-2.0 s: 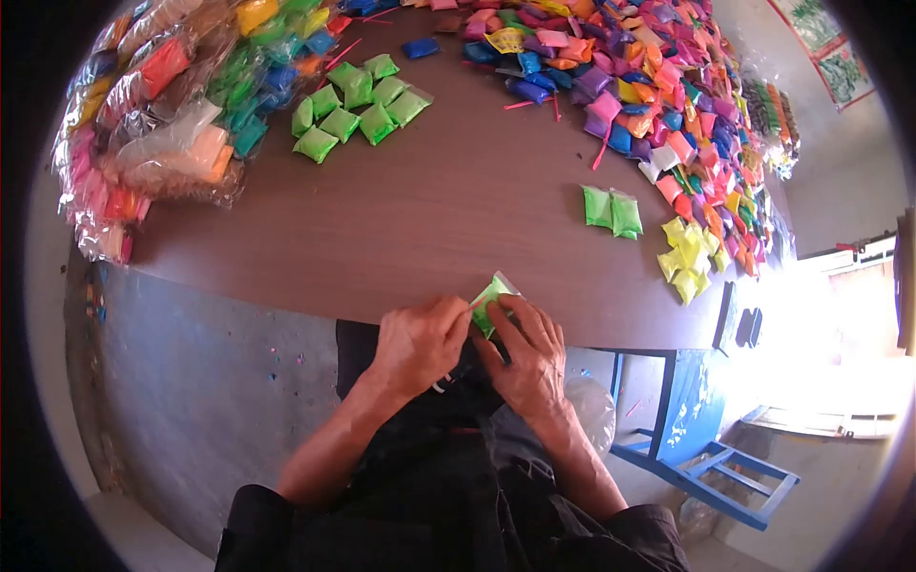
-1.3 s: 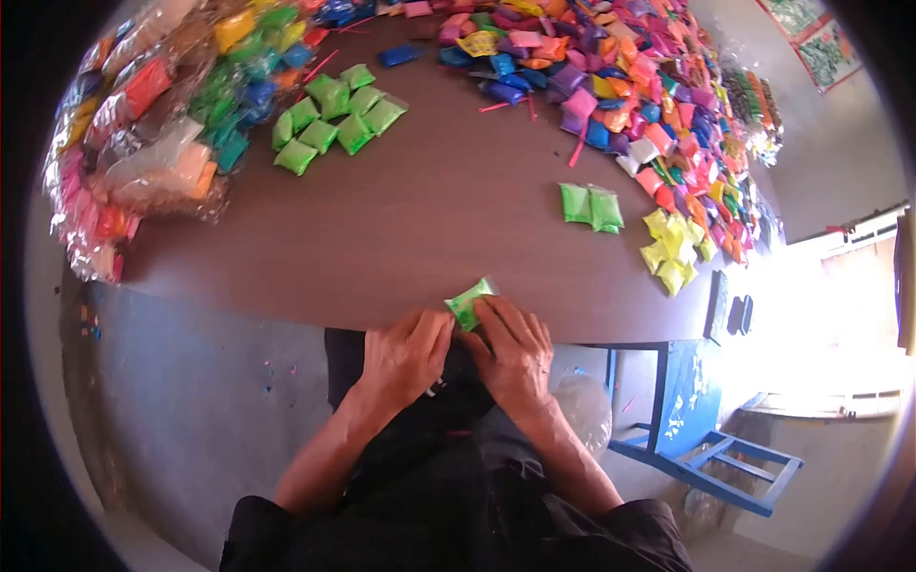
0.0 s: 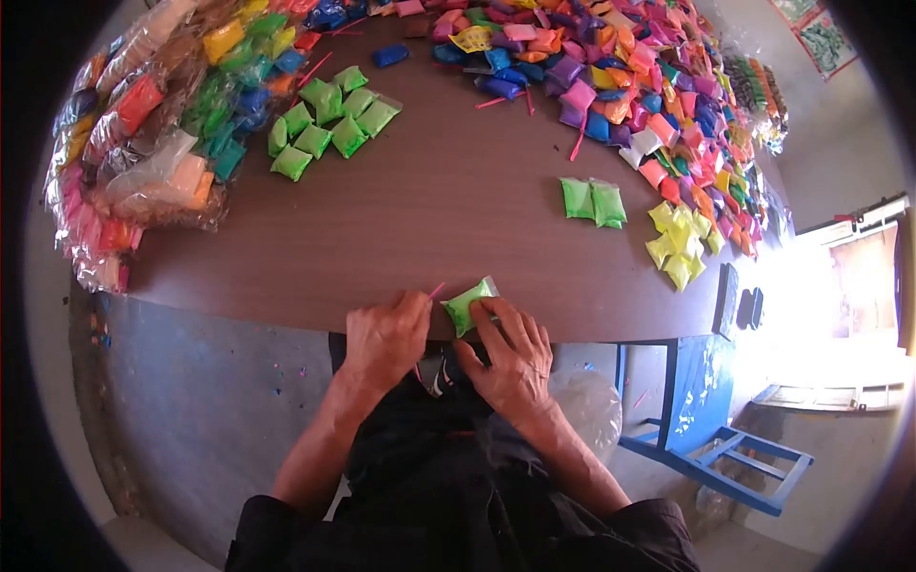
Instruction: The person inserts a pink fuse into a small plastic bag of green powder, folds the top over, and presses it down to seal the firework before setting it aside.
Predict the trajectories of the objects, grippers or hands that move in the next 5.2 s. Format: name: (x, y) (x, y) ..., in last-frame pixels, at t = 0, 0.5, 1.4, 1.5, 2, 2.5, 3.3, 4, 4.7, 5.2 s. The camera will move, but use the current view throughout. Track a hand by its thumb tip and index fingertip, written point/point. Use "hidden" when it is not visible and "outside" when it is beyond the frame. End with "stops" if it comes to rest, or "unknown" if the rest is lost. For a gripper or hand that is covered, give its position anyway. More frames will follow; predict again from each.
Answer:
pink plastic stick: (437, 292) (415, 293) (428, 298) (453, 302) (490, 277) (512, 284) (519, 287) (488, 281) (437, 255) (439, 257)
small green packet: (469, 305) (468, 307) (516, 290) (514, 294) (513, 297) (519, 294) (518, 303) (516, 303) (612, 224) (587, 194)
left hand: (430, 305)/(424, 306) (406, 305)/(400, 305) (420, 311)/(415, 309) (442, 314)/(436, 310) (483, 292)/(475, 301) (502, 296)/(496, 300) (508, 304)/(504, 307) (479, 296)/(472, 302) (431, 267)/(425, 271) (432, 270)/(427, 272)
right hand: (465, 345)/(476, 306) (455, 348)/(471, 302) (527, 293)/(536, 269) (523, 294)/(539, 270) (520, 297)/(528, 283) (520, 299)/(527, 281) (517, 312)/(526, 295) (519, 313)/(528, 296) (613, 243)/(623, 229) (593, 213)/(597, 199)

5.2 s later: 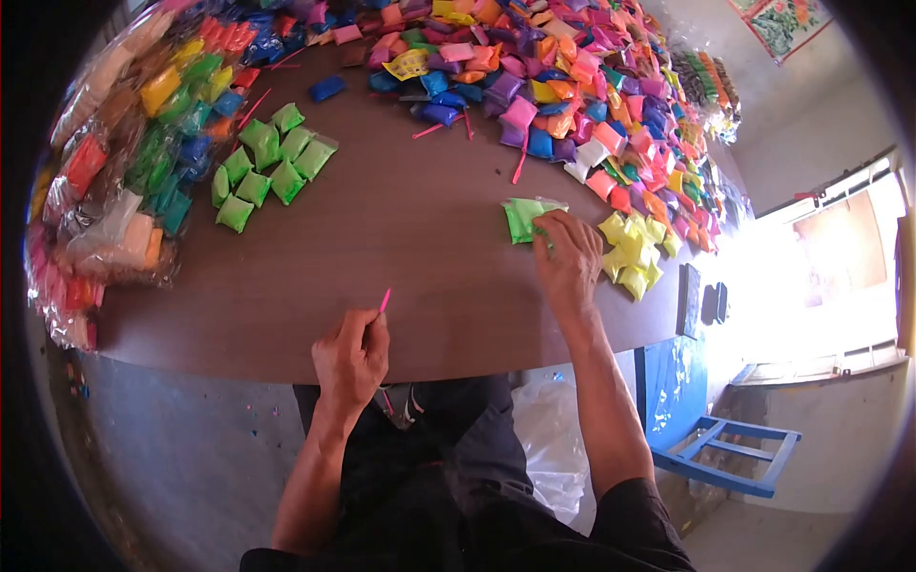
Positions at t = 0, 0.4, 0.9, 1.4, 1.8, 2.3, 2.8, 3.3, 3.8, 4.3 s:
right hand: (539, 237)/(541, 223) (546, 242)/(544, 221) (558, 240)/(561, 218) (528, 247)/(551, 211) (521, 249)/(532, 212) (517, 251)/(522, 207) (562, 235)/(574, 214) (557, 250)/(570, 215) (554, 249)/(564, 213) (540, 260)/(547, 222)

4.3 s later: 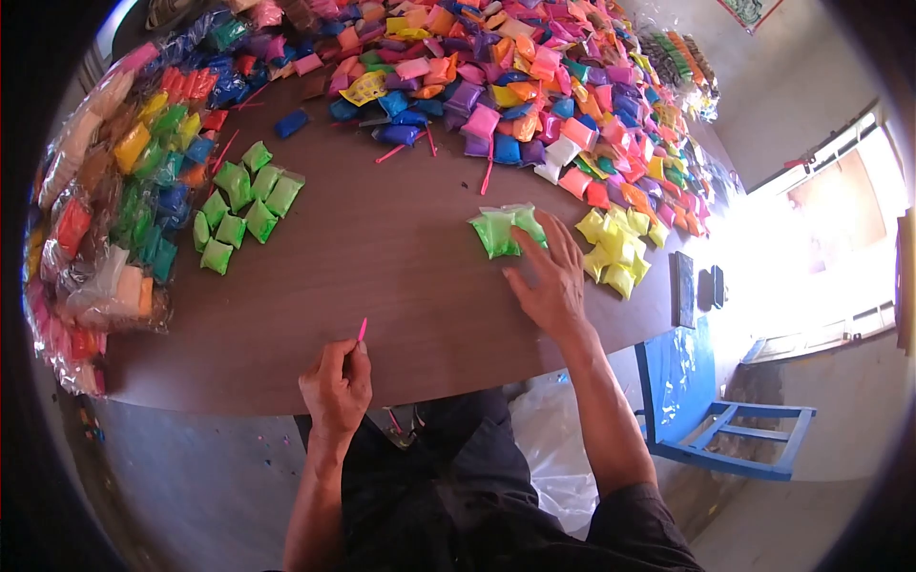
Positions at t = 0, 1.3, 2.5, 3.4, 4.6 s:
pink plastic stick: (362, 330) (361, 333) (332, 345) (338, 341) (343, 338)
small green packet: (261, 220) (261, 220) (370, 325) (401, 366) (389, 351)
left hand: (359, 344)/(353, 346) (360, 349)/(352, 353) (333, 358)/(328, 359) (339, 354)/(333, 356) (341, 352)/(335, 354)
right hand: (515, 270)/(517, 231) (426, 248)/(420, 217) (380, 356)/(367, 322) (412, 409)/(407, 371) (399, 415)/(393, 360)

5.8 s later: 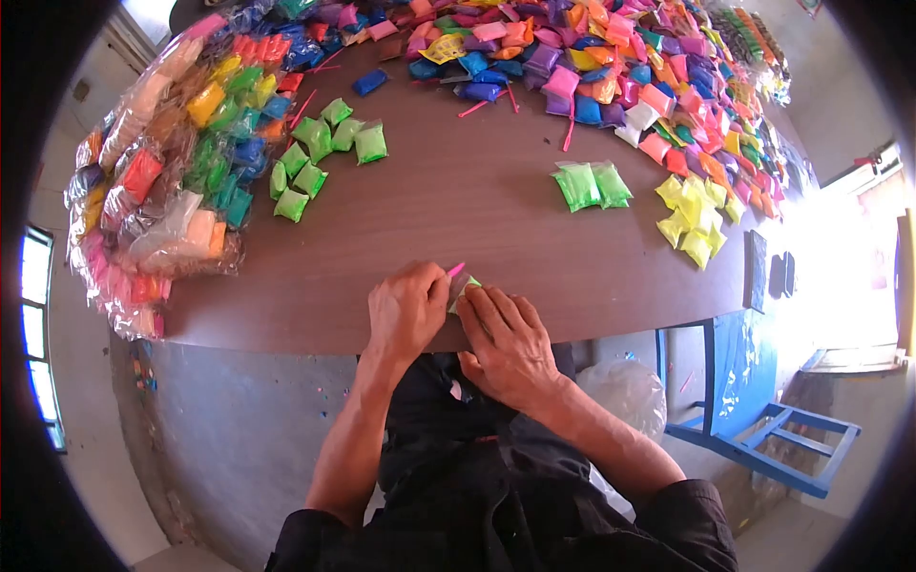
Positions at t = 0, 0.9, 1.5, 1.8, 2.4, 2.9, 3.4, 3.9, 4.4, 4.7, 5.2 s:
pink plastic stick: (454, 272) (444, 309) (425, 302) (438, 313) (446, 301) (446, 286) (429, 318) (429, 306) (437, 315) (432, 307) (432, 303)
small green packet: (465, 293) (463, 295) (473, 304) (470, 311) stops
left hand: (443, 276)/(437, 282) (432, 320)/(426, 326) (415, 313)/(410, 320) (428, 326)/(422, 329) (437, 311)/(429, 321) (436, 291)/(426, 299) (418, 329)/(413, 334) (428, 322)/(423, 327) (434, 329)/(427, 336) (429, 321)/(423, 331) (422, 316)/(417, 321)
right hand: (470, 351)/(465, 299) (471, 350)/(464, 304) (462, 360)/(468, 304) (476, 362)/(478, 316) (479, 360)/(474, 318) (482, 355)/(476, 318) (495, 332)/(470, 312) (484, 339)/(474, 314) (484, 338)/(479, 311) (483, 341)/(479, 314) (479, 344)/(477, 314)

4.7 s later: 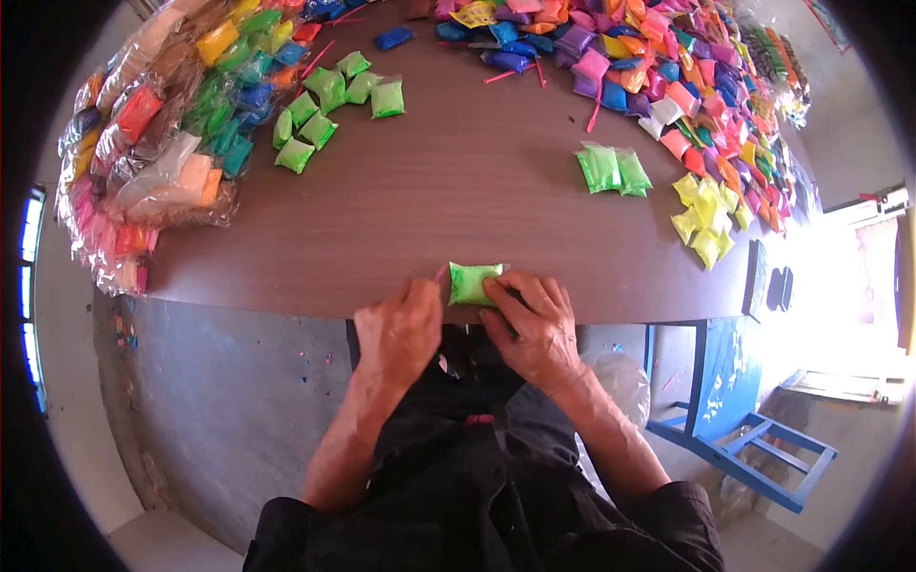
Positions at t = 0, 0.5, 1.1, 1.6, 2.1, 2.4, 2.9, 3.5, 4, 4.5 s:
pink plastic stick: (439, 275) (440, 270) (437, 278) (448, 270) (360, 244) stops
small green packet: (475, 285) (476, 283) (471, 283) (475, 280) (474, 294) (477, 294) (477, 296) (536, 271) (551, 169) (555, 164)
left hand: (435, 289)/(428, 299) (428, 284)/(422, 288) (429, 293)/(421, 298) (438, 278)/(429, 284) (354, 257)/(349, 264) (356, 250)/(350, 257) stops
right hand: (490, 316)/(490, 287) (486, 318)/(488, 286) (479, 326)/(477, 282) (473, 325)/(467, 286) (474, 332)/(471, 298) (462, 347)/(466, 304) (462, 347)/(464, 303) (532, 308)/(523, 283) (560, 198)/(549, 177) (571, 193)/(560, 170)

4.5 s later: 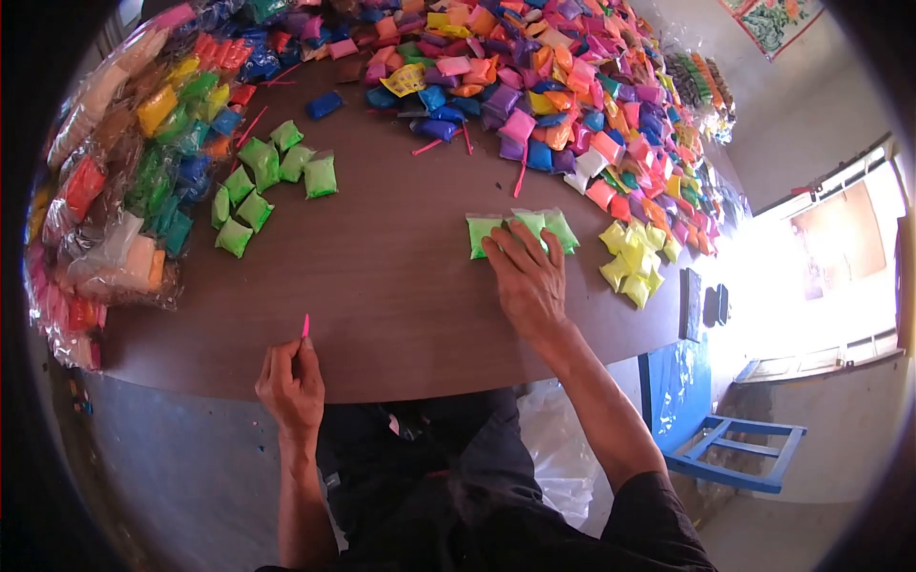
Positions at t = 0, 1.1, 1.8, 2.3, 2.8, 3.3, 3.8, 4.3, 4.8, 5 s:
pink plastic stick: (305, 327) (305, 328) (304, 328) (302, 329) (302, 327) (304, 326) (304, 327) (306, 326) (347, 340) (438, 354)
small green packet: (319, 176) (319, 176) (319, 176) (332, 184) (385, 355) (396, 389) (431, 364) (447, 357) stops
left hand: (304, 340)/(300, 343) (303, 342)/(300, 345) (304, 341)/(298, 345) (303, 342)/(298, 349) (302, 343)/(296, 347) (303, 339)/(299, 344) (303, 340)/(300, 346) (303, 340)/(300, 344) (345, 355)/(341, 355) (429, 365)/(428, 360)
right hand: (502, 263)/(490, 243) (502, 266)/(493, 249) (379, 228)/(366, 203) (343, 198)/(333, 175) (399, 390)/(379, 360) (401, 406)/(399, 381) (430, 359)/(444, 346) (475, 363)/(486, 334) (451, 381)/(449, 355) (451, 380)/(449, 356)

